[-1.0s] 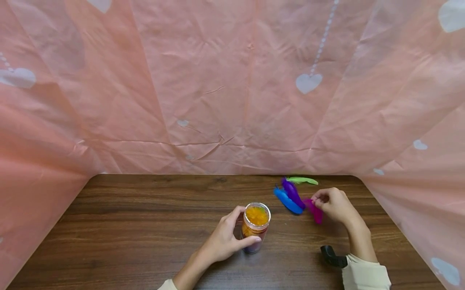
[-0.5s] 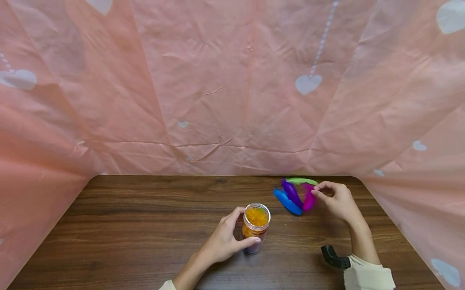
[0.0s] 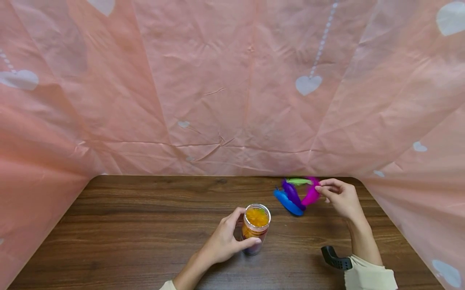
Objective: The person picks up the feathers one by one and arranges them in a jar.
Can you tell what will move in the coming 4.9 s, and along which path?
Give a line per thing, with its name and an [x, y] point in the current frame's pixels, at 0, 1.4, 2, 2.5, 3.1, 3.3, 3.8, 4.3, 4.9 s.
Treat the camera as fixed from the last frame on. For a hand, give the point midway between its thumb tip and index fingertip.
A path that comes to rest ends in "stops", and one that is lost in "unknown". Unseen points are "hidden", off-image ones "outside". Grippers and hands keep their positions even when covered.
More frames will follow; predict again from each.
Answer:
magenta feather: [311, 194] [312, 182] [309, 182] [300, 184] [282, 190] [278, 192] [268, 199] [261, 209] [256, 218]
right hand: [321, 187] [323, 174] [322, 173] [311, 176] [293, 181] [288, 182] [278, 189] [269, 197] [262, 207]

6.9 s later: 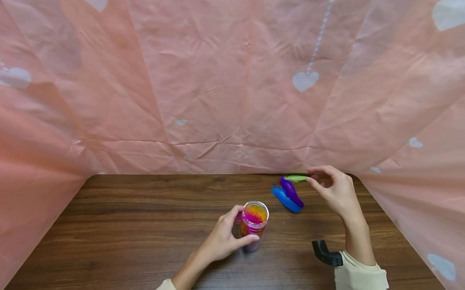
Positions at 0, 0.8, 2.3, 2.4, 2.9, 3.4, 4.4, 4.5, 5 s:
right hand: [311, 175] [316, 181] [320, 186] stops

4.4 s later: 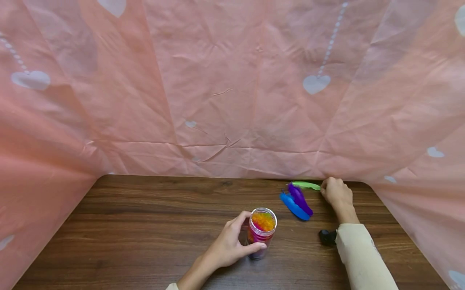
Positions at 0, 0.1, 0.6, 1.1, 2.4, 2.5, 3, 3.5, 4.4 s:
light green feather: [307, 185] [307, 185] [306, 185] [305, 184] [308, 182] [310, 180] [313, 186] [321, 195] [324, 198]
right hand: [329, 191] [329, 191] [330, 191] [325, 192] [330, 189] [332, 188] [334, 181] [341, 177] [343, 174]

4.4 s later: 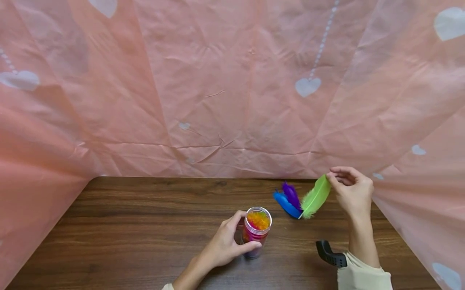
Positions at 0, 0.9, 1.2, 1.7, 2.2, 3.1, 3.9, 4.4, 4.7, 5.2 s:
light green feather: [316, 197] [307, 195] [303, 195] [295, 198] [277, 197] [265, 202] [261, 217] [259, 221] stops
right hand: [334, 173] [327, 167] [324, 167] [314, 167] [292, 168] [277, 174] [269, 194] [270, 198] [285, 191] [299, 189]

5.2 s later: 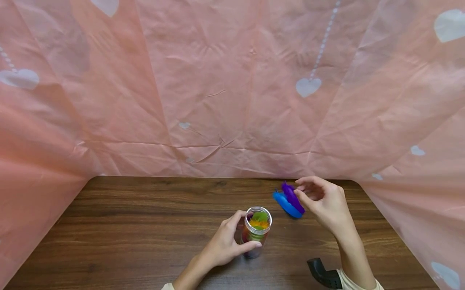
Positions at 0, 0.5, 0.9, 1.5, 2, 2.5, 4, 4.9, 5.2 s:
blue feather: [288, 206] [288, 206] [288, 206] [288, 206] [288, 206] [282, 206] [297, 204] [307, 202] [310, 202]
right hand: [299, 189] [303, 194] [305, 198] [304, 207] [303, 209] [302, 210] [314, 195] [322, 183] [325, 181]

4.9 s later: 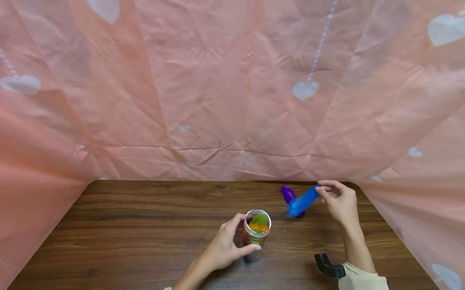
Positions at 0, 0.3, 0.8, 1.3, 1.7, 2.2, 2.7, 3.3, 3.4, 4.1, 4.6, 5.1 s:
blue feather: [303, 202] [305, 201] [310, 199] [310, 198] [309, 198] [305, 195] [294, 199] [281, 203] [279, 204] [264, 215] [259, 219] [258, 224]
right hand: [321, 185] [324, 183] [330, 182] [332, 181] [331, 180] [328, 176] [316, 176] [300, 180] [297, 181] [278, 193] [270, 199] [265, 204]

